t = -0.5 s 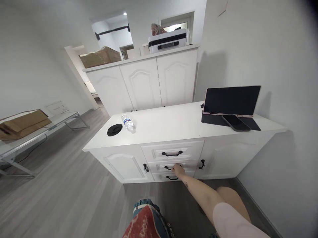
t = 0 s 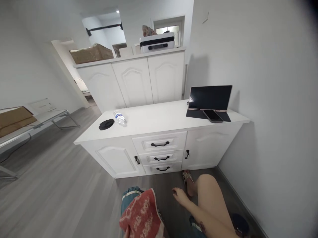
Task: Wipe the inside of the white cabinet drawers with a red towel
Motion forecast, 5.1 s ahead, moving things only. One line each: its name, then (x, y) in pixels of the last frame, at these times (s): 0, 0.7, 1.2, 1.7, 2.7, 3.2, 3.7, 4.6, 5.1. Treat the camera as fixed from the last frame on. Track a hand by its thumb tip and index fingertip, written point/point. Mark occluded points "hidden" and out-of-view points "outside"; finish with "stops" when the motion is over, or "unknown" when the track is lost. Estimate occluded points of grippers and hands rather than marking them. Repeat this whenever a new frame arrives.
red towel with white lettering: hidden (144, 218) (142, 196) (137, 201) hidden hidden (124, 179) (140, 145) (163, 158)
white drawer with black handle: (160, 142) (160, 142) (160, 142) (160, 142) (162, 148) (163, 162) (166, 168) stops
right hand: (176, 195)/(172, 190) (175, 199)/(171, 199) (171, 178)/(167, 172) (164, 175)/(164, 170) (159, 152)/(160, 152) (163, 172)/(163, 171) (165, 183)/(164, 181) stops

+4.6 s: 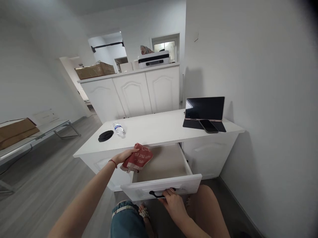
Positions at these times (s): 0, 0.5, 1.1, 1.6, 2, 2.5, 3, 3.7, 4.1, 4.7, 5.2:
red towel with white lettering: (138, 158) (161, 171) (167, 169) (172, 169) (174, 167) (172, 156) (168, 152) (151, 155) (150, 163) (152, 172) (170, 170)
left hand: (140, 150)/(142, 154) (163, 176)/(163, 174) (165, 183)/(175, 178) (173, 183)/(180, 179) (178, 182)/(183, 172) (174, 167)/(180, 158) (173, 160)/(175, 151) (155, 162)/(156, 153) (151, 174)/(155, 161) (148, 184)/(159, 177) (165, 183)/(178, 175)

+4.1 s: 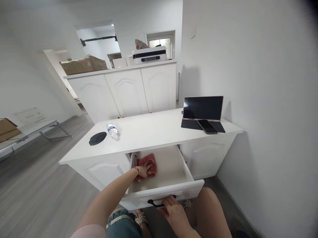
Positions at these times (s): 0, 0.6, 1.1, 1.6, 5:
red towel with white lettering: (147, 166) (149, 176) (168, 173) (173, 169) hidden
white drawer with black handle: (161, 189) (161, 188) (160, 189) (160, 189) (156, 156)
left hand: (149, 178)/(152, 164) (145, 191)/(157, 181) (163, 188)/(177, 178) (176, 186)/(180, 170) unknown

